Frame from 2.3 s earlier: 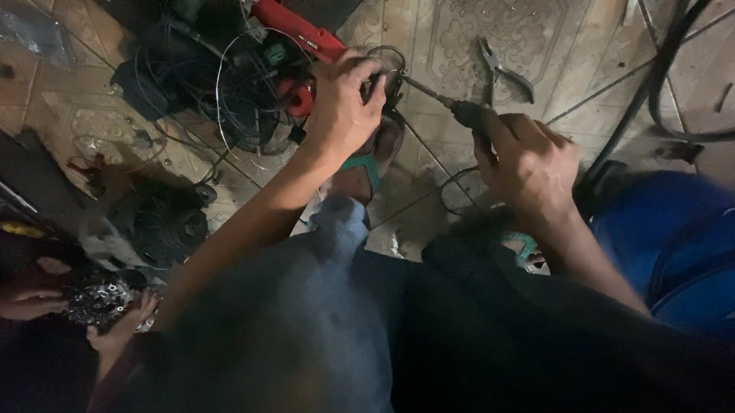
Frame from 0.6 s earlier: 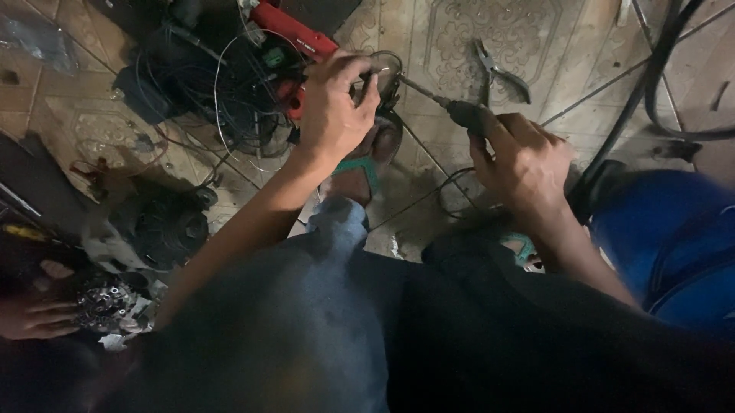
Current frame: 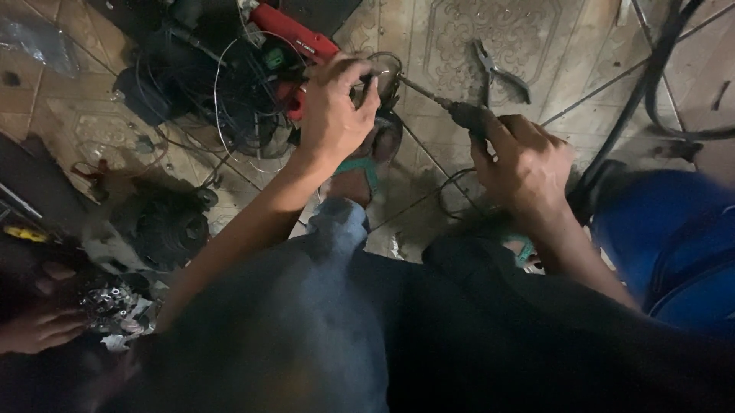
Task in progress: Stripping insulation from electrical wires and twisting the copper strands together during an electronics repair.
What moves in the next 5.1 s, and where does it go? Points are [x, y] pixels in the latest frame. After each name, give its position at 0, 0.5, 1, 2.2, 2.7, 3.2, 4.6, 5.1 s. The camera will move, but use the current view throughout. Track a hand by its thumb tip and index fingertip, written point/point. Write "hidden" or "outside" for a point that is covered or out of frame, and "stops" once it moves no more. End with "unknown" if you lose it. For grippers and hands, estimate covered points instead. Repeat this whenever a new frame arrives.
soldering iron: [465, 115] [465, 115] [463, 116] hidden hidden hidden outside outside
left hand: [376, 82]/[376, 67] [374, 82]/[374, 69] [373, 81]/[372, 70] [364, 80]/[363, 67] [364, 92]/[366, 77] [365, 111]/[369, 100] [403, 170]/[388, 164] [399, 155]/[377, 164]

